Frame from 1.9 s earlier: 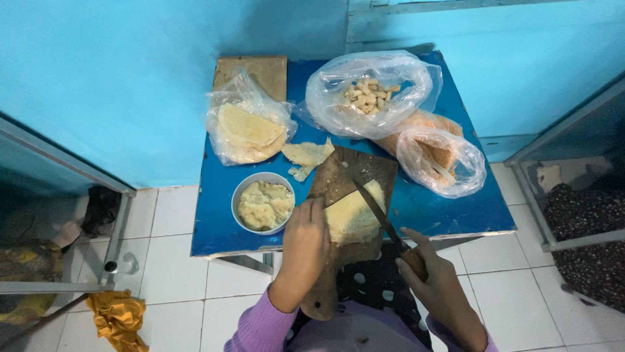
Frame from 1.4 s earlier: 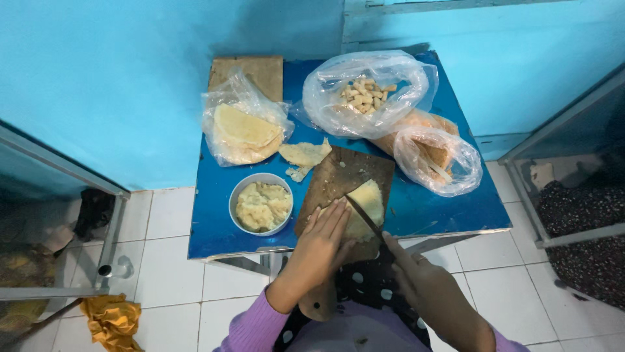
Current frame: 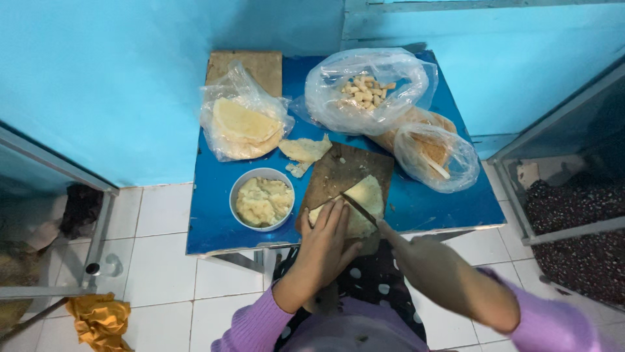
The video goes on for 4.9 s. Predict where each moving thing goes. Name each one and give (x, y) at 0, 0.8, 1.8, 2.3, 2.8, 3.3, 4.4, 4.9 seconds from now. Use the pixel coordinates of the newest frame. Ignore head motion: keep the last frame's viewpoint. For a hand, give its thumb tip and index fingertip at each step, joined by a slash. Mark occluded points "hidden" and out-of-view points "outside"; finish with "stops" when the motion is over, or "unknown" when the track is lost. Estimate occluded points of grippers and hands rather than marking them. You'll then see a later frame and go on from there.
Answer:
kitchen knife with wooden handle: (376, 222) (376, 220) (368, 219) (375, 229) (373, 230) (374, 233) (372, 235) (378, 247)
left hand: (359, 247)/(345, 204) (357, 242)/(345, 202) (359, 250)/(348, 212) (358, 246)/(349, 213) (359, 245)/(351, 213) (345, 221)/(353, 200) (355, 230)/(367, 199) (354, 231)/(364, 199)
right hand: (399, 264)/(383, 218) (398, 256)/(380, 215) (387, 251)/(376, 213) (392, 269)/(384, 227) (398, 277)/(384, 232) (391, 274)/(384, 234) (383, 270)/(378, 231) (395, 291)/(385, 246)

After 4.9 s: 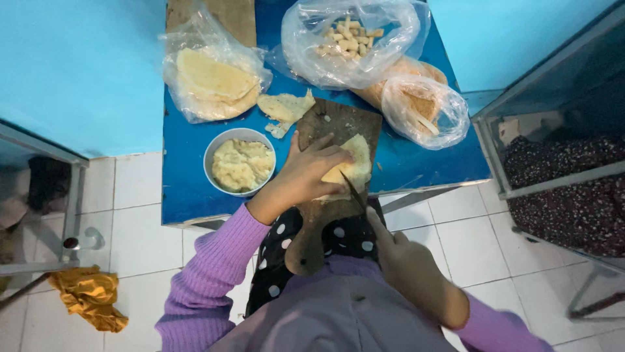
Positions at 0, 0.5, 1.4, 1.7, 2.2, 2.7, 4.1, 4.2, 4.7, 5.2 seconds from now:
kitchen knife with wooden handle: (364, 208) (365, 208) (383, 207) (369, 197) (366, 198) (407, 194) (379, 179) (379, 179) (345, 200) (361, 188)
dark wooden paddle cutting board: (330, 167) (330, 167) (330, 167) (330, 167) (330, 167) (330, 167) (330, 167) (330, 167) (333, 173) (343, 161)
folded stack of pale yellow pastry wrappers: (342, 169) (342, 169) (340, 171) (340, 171) (333, 183) (346, 163) (354, 164) (355, 163) (235, 125) (175, 108)
left hand: (340, 193)/(350, 161) (340, 194)/(350, 163) (326, 179)/(313, 159) (328, 179)/(311, 161) (318, 206)/(317, 182) (338, 156)/(328, 142) (351, 177)/(331, 158) (352, 175)/(333, 156) (233, 139)/(202, 109) (170, 112)/(154, 73)
right hand: (381, 249)/(371, 207) (379, 249)/(374, 210) (400, 247)/(395, 204) (381, 234)/(378, 195) (377, 235)/(376, 196) (408, 224)/(419, 185) (364, 205)/(405, 154) (364, 206)/(402, 153) (340, 239)/(379, 188) (383, 206)/(384, 171)

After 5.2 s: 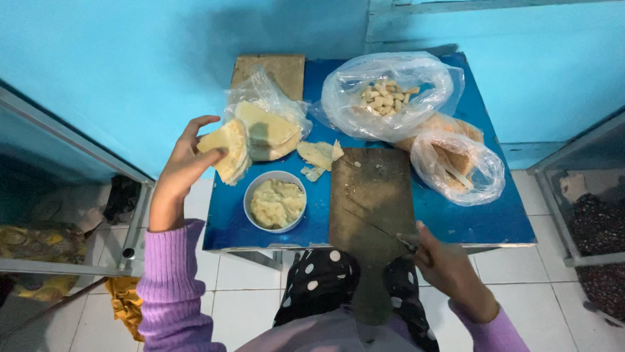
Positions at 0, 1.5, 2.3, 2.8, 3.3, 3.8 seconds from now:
kitchen knife with wooden handle: (393, 235) (404, 232) (470, 226) (438, 231) (402, 243) (402, 244)
folded stack of pale yellow pastry wrappers: (227, 151) (238, 178) stops
folded stack of pale yellow pastry wrappers: (267, 127) (270, 139) (347, 182) (383, 212) stops
left hand: (224, 150)/(217, 118) (260, 128)/(262, 114) (335, 176)/(333, 167) (368, 213)/(363, 200) (379, 245)/(377, 216) (387, 250)/(378, 211)
right hand: (416, 256)/(418, 220) (414, 259)/(436, 223) (452, 251)/(515, 220) (436, 264)/(468, 222) (411, 288)/(412, 245) (411, 288)/(412, 245)

